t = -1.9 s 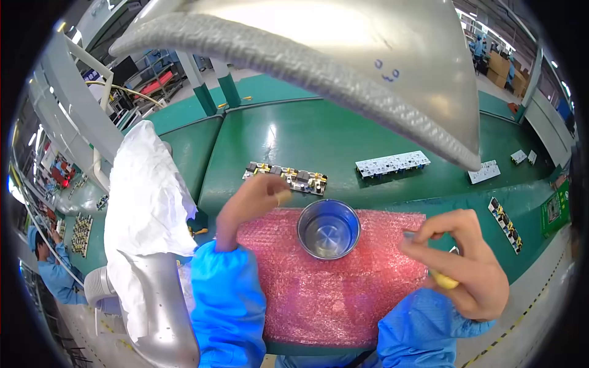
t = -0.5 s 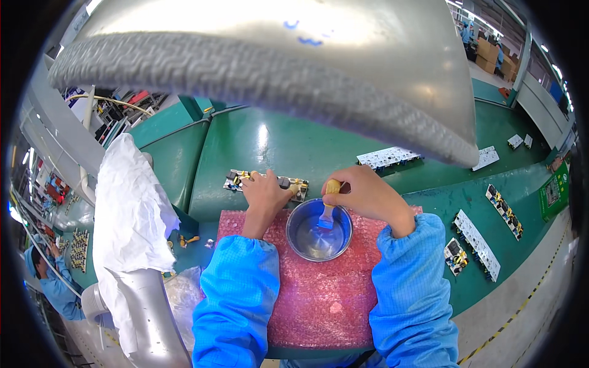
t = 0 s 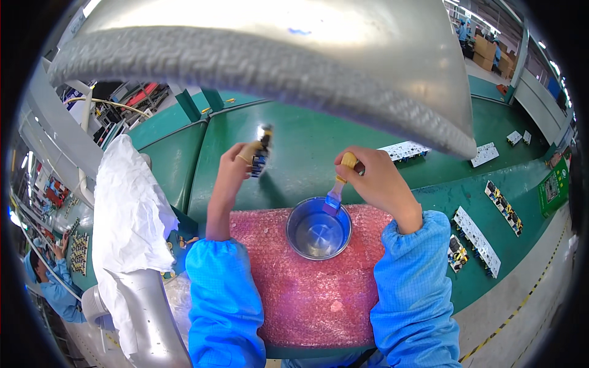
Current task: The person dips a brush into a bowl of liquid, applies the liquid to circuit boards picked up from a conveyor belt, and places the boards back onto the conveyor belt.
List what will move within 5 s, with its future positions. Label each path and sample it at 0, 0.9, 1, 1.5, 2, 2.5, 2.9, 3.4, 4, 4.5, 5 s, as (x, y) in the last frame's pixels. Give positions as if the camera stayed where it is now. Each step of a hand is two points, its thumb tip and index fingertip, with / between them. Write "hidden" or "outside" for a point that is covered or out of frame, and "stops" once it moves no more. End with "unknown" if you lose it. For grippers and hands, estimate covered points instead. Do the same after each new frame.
brush with yellow handle: (341, 182) (337, 184) (340, 180) (345, 149) (304, 155) (303, 159) hidden hidden hidden hidden hidden
long white circuit board: (261, 152) (270, 151) (271, 151) (277, 136) (313, 157) (319, 162) (279, 159) (268, 160) (276, 162) (329, 169) (253, 157)
left hand: (253, 146)/(257, 148) (247, 140)/(261, 148) (247, 138)/(261, 147) (228, 132)/(254, 132) (268, 143)/(300, 135) (281, 148)/(308, 139) (260, 143)/(288, 134) (248, 145)/(275, 131) (255, 143)/(283, 136) (290, 152)/(319, 149) (229, 140)/(268, 130)
right hand: (341, 170)/(343, 167) (334, 177)/(334, 171) (339, 172)/(338, 166) (390, 134)/(387, 124) (381, 128)/(375, 114) (368, 136)/(362, 124) (402, 129)/(397, 120) (414, 125)/(412, 121) (419, 118)/(413, 115) (385, 127)/(375, 117) (422, 125)/(421, 117)

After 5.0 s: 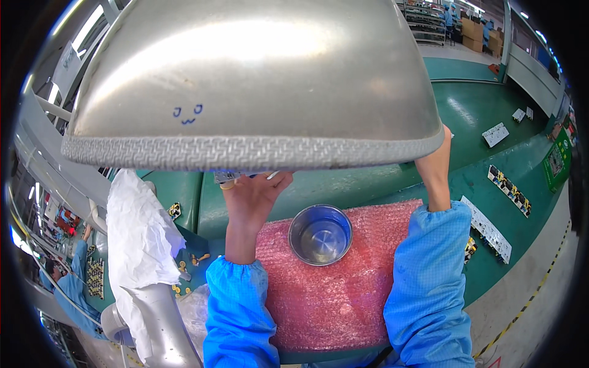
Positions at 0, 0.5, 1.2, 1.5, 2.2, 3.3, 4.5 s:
brush with yellow handle: hidden hidden hidden hidden (356, 169) (354, 177) (350, 140)
long white circuit board: (247, 175) (236, 175) (243, 173) (246, 173) (271, 171) (267, 177) (277, 150)
left hand: (223, 160)/(260, 146) (218, 161)/(257, 146) (224, 161)/(261, 147) (228, 162)/(256, 164) (251, 161)/(276, 152) (256, 166)/(273, 154) (240, 164)/(265, 144)
right hand: (407, 121)/(405, 113) (380, 140)/(378, 124) (373, 155)/(370, 135) (366, 159)/(363, 139) (347, 169)/(343, 150) (356, 183)/(351, 161) (368, 128)/(364, 130)

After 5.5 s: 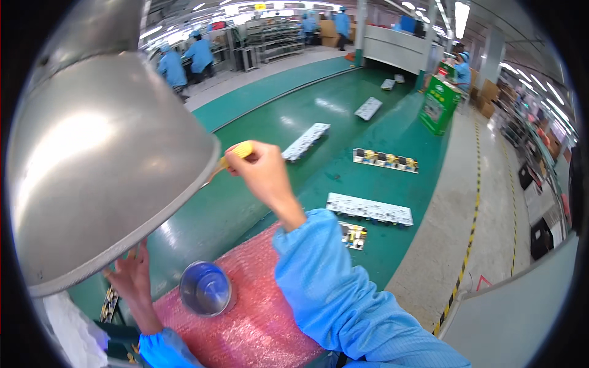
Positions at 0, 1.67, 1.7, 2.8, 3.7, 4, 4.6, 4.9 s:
brush with yellow handle: (224, 163) (221, 183) (222, 182) (191, 245) (193, 247) (191, 240) (194, 252) (200, 243)
long white circuit board: (109, 305) hidden hidden (143, 281) (149, 260) (129, 248) (137, 248) (137, 248)
left hand: (101, 255)/(117, 236) (132, 274)/(119, 277) (132, 273)/(119, 277) (157, 270)/(144, 274) (149, 264)/(140, 267) (113, 251)/(124, 246) (119, 250)/(134, 245) (118, 251)/(134, 245)
right hand: (231, 153)/(232, 158) (232, 162)/(233, 157) (232, 162)/(234, 157) (195, 233)/(193, 227) (188, 239)/(184, 228) (188, 227)/(188, 218) (184, 245)/(183, 233) (192, 231)/(195, 225)

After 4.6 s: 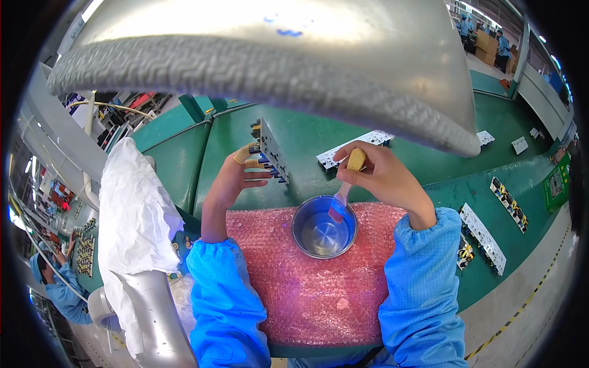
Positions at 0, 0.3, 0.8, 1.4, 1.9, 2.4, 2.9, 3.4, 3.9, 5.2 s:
brush with yellow handle: (346, 186) (350, 180) (368, 152) (333, 148) (328, 155) (324, 156) (320, 157) (316, 158) (316, 159) hidden
long white circuit board: (271, 151) (271, 151) (264, 141) (309, 149) (312, 152) (294, 157) (276, 160) (313, 171) (326, 174) (261, 165)
left hand: (249, 143)/(263, 147) (247, 143)/(264, 147) (236, 139)/(257, 139) (269, 146)/(312, 136) (275, 158)/(316, 138) (259, 148)/(302, 134) (237, 145)/(289, 132) (264, 159)/(308, 147) (273, 165)/(304, 153) (236, 154)/(276, 127)
right hand: (342, 174)/(344, 162) (351, 165)/(353, 161) (386, 132)/(385, 129) (384, 129)/(378, 115) (369, 130)/(364, 123) (423, 123)/(419, 119) (430, 117)/(427, 111) (408, 121)/(402, 110) (387, 128)/(382, 115) (408, 138)/(412, 121)

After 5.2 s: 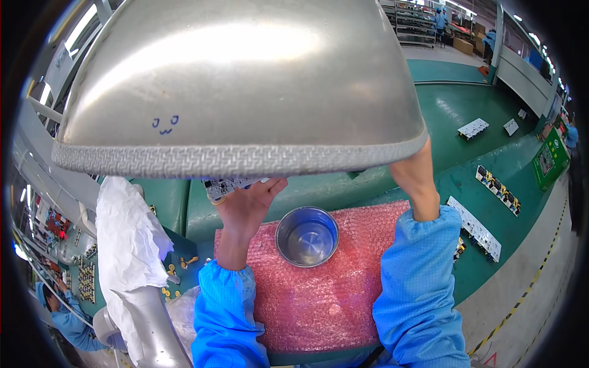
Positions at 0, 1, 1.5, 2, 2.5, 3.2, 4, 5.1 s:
brush with yellow handle: hidden hidden hidden (344, 176) (356, 178) (316, 190) (294, 177) (423, 118)
long white circuit board: (237, 185) (234, 181) (258, 182) (254, 180) (260, 183) (266, 182) (277, 179) hidden
left hand: (212, 177)/(248, 147) (210, 180)/(241, 154) (224, 173)/(262, 157) (224, 178)/(263, 151) (231, 177)/(267, 154) (248, 177)/(276, 161) (252, 177)/(276, 157) (206, 164)/(241, 148)
right hand: (372, 142)/(374, 125) (353, 158)/(353, 136) (343, 159)/(343, 140) (331, 174)/(331, 155) (336, 186)/(333, 161) (335, 199)/(326, 181) (360, 135)/(356, 122) (406, 112)/(404, 113)

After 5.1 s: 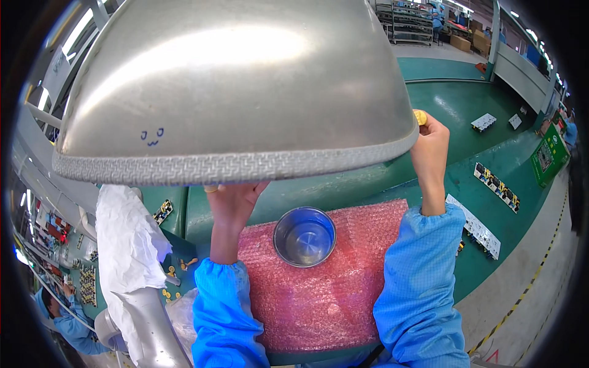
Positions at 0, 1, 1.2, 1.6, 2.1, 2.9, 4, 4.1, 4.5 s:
brush with yellow handle: (419, 118) (351, 144) (334, 145) (348, 164) (356, 155) (357, 156) (373, 153) (366, 160) (354, 160)
long white circuit board: (475, 227) (475, 227) (475, 227) (475, 227) (471, 230) (460, 238) stops
long circuit board with black and yellow components: (497, 187) (497, 187) (497, 187) (497, 187) (497, 187) (497, 187) (493, 197) (489, 200) (486, 212)
left hand: (205, 167)/(240, 150) (333, 254)/(333, 250) (401, 294)/(404, 280) (476, 269)/(480, 267) (465, 233)/(470, 232) (471, 221)/(474, 227) (496, 205)/(497, 198) (491, 206)/(493, 202) (490, 207)/(492, 198)
right hand: (401, 113)/(400, 114) (353, 151)/(352, 145) (341, 154)/(341, 151) (346, 170)/(347, 168) (356, 159)/(358, 163) (360, 152)/(359, 154) (377, 156)/(371, 154) (371, 158)/(366, 156) (356, 156)/(354, 155)

